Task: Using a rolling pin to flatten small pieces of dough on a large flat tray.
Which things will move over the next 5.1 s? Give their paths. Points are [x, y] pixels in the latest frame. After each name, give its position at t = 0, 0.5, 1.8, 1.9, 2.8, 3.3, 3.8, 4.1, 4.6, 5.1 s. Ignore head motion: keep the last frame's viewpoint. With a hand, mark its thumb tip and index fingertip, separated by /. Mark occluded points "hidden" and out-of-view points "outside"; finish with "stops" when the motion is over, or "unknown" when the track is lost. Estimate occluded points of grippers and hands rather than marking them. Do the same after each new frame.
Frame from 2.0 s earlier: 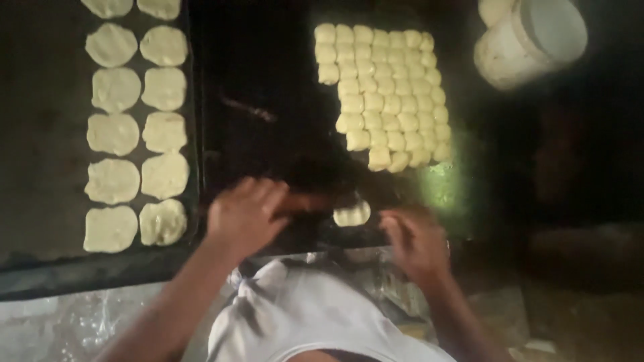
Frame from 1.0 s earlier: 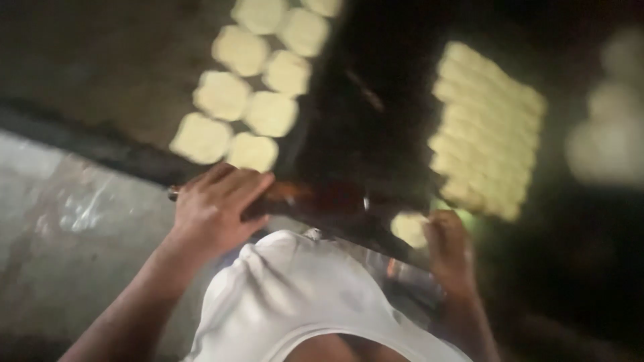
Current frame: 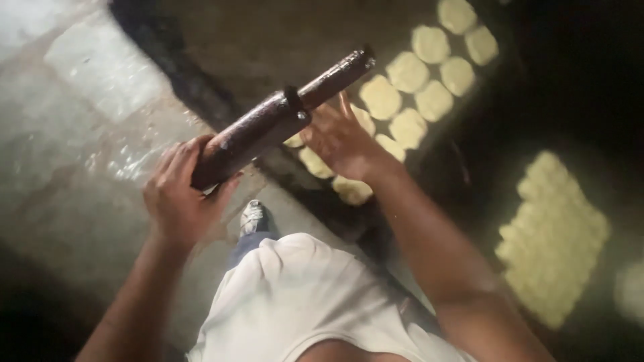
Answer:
dark wooden rolling pin: [254, 136] [358, 165] [458, 300] [447, 307] [320, 228] [317, 205] [387, 219] [425, 233] [451, 267] [457, 293]
pale dough piece: [506, 255] [511, 257] [487, 310] [487, 310] [330, 85] [321, 95] stops
pale dough piece: [512, 238] [512, 238] [512, 238] [512, 238] [512, 238] [512, 238] [523, 239] [510, 304] outside outside
left hand: [236, 175]/[211, 139] [333, 188]/[324, 160] [459, 303]/[471, 267] [429, 297]/[455, 277] [280, 236]/[285, 201] [275, 224]/[279, 181] [349, 228]/[363, 190] [389, 240]/[403, 207] [433, 260]/[452, 232] [443, 294]/[465, 265]
right hand: [298, 147]/[287, 122] [516, 265]/[518, 250] [503, 350]/[503, 341] [498, 353]/[496, 344] [335, 111]/[335, 94] [336, 118]/[334, 92] [517, 253]/[516, 240] [488, 312]/[499, 297] [490, 338]/[492, 323] [502, 338]/[499, 331]

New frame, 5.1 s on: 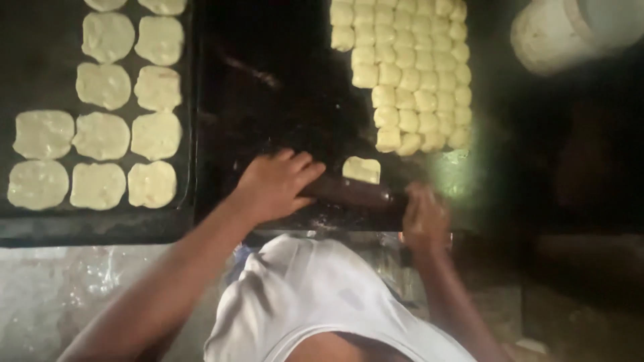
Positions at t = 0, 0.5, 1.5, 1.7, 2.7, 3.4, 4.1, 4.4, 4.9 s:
dark wooden rolling pin: [340, 190] [231, 225] [109, 221] [147, 210] [340, 191] [317, 231] [79, 243] [56, 242] [78, 232]
pale dough piece: [361, 170] [331, 192] [39, 83] stops
pale dough piece: [342, 38] [342, 38] [325, 36] [355, 38] [358, 184] [357, 188] outside [21, 33] [38, 28]
left hand: [314, 207]/[320, 164] [192, 252]/[194, 205] [84, 253]/[46, 222] [125, 238]/[93, 201] [317, 206]/[312, 167] [281, 238]/[308, 200] [70, 278]/[25, 243] [53, 277]/[4, 248] [71, 266]/[20, 236]
right hand: [413, 193]/[412, 188] [371, 188]/[369, 183] [314, 57]/[302, 36] [361, 45]/[349, 30] [430, 175]/[427, 169] [374, 188]/[378, 164] [55, 40]/[31, 32] [46, 41]/[9, 9] [303, 16]/outside

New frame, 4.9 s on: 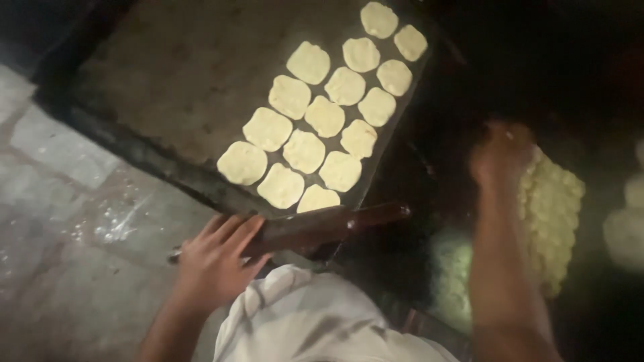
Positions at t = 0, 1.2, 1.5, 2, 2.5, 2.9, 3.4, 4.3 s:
dark wooden rolling pin: [292, 233] [455, 279] [448, 264] [405, 294] [297, 240] [274, 233] [342, 226] [454, 277]
pale dough piece: [496, 154] [496, 154] [496, 154] [444, 275] [352, 67] [326, 33] stops
pale dough piece: [502, 139] [502, 139] [502, 139] [502, 139] [502, 139] [502, 139] [547, 169] [470, 287]
left hand: [266, 255]/[259, 217] [430, 280]/[447, 248] [459, 265]/[452, 233] [362, 295]/[397, 264] [262, 260]/[265, 217] [251, 255]/[244, 217] [315, 245]/[316, 209] [436, 284]/[452, 248]
right hand: [483, 146]/[495, 123] [543, 311]/[540, 313] [516, 295]/[512, 286] [465, 281]/[468, 270] [363, 73]/[363, 67] [385, 79]/[376, 69] [543, 178]/[554, 159] [531, 303]/[527, 300]

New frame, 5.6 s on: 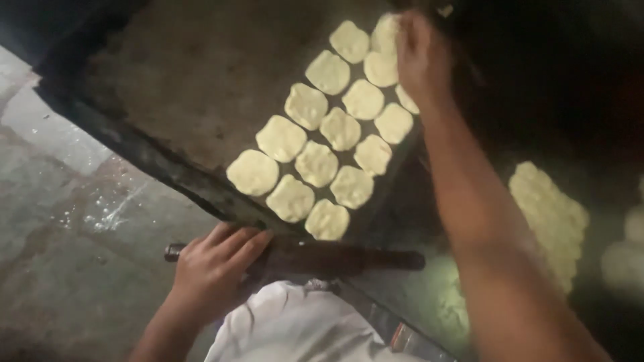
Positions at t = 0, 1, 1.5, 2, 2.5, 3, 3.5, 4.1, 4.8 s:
dark wooden rolling pin: [300, 256] [381, 251] [443, 271] [470, 301] [443, 331] [364, 321] [241, 278] [271, 249] [414, 273]
pale dough piece: [386, 32] [370, 21] stops
pale dough piece: hidden [508, 283] [481, 325] [475, 331] [473, 321] [432, 286] [210, 150] [218, 155] [218, 155]
pale dough piece: [503, 264] [503, 264] [503, 264] [503, 264] [503, 264] hidden hidden hidden [484, 307]
left hand: [261, 270]/[268, 231] [348, 253]/[368, 224] [414, 283]/[425, 251] [470, 300]/[462, 266] [415, 326]/[448, 307] [317, 325]/[333, 287] [206, 292]/[191, 255] [230, 257]/[227, 222] [381, 283]/[388, 249]
right hand: [399, 27]/[401, 25] [518, 290]/[514, 281] [444, 343]/[484, 317] [540, 347]/[538, 339] [495, 334]/[507, 316] [454, 291]/[456, 278] [233, 182]/[208, 175] [296, 168]/[287, 154] [500, 322]/[515, 304]

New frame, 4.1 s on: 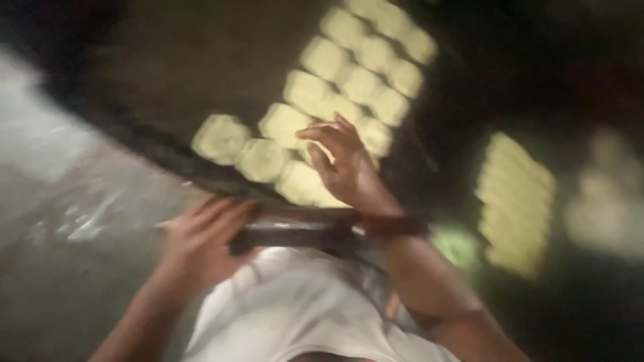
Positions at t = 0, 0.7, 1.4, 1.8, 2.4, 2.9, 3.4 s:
dark wooden rolling pin: [297, 228] [423, 238] [458, 270] [446, 277] [356, 240] [222, 207] [166, 218]
pale dough piece: hidden [480, 264] [461, 262] [461, 262] [410, 241] [358, 220] [260, 115]
left hand: [257, 240]/[253, 206] [395, 251]/[400, 219] [442, 273]/[449, 238] [424, 271]/[442, 245] [349, 275]/[360, 236] [217, 240]/[178, 219] [164, 250]/[117, 231]
right hand: [309, 149]/[300, 136] [496, 275]/[508, 257] [515, 295]/[514, 289] [506, 300]/[504, 290] [389, 184]/[386, 158] [383, 217]/[378, 209] [278, 143]/[263, 134]

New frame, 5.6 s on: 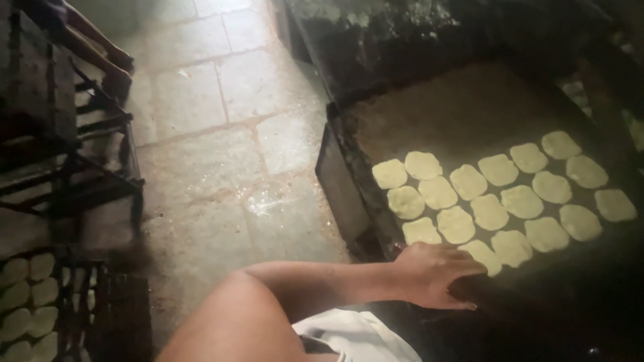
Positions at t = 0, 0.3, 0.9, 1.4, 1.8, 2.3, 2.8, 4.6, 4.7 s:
dark wooden rolling pin: [488, 294] [534, 330] outside outside outside [423, 290] [360, 221] outside outside
pale dough piece: outside outside outside outside outside outside [422, 113] [458, 157] [458, 157]
left hand: [474, 309]/[486, 270] [500, 329]/[516, 297] outside outside outside [384, 280]/[412, 255] [334, 223]/[342, 196] outside/[509, 329] outside/[528, 343]

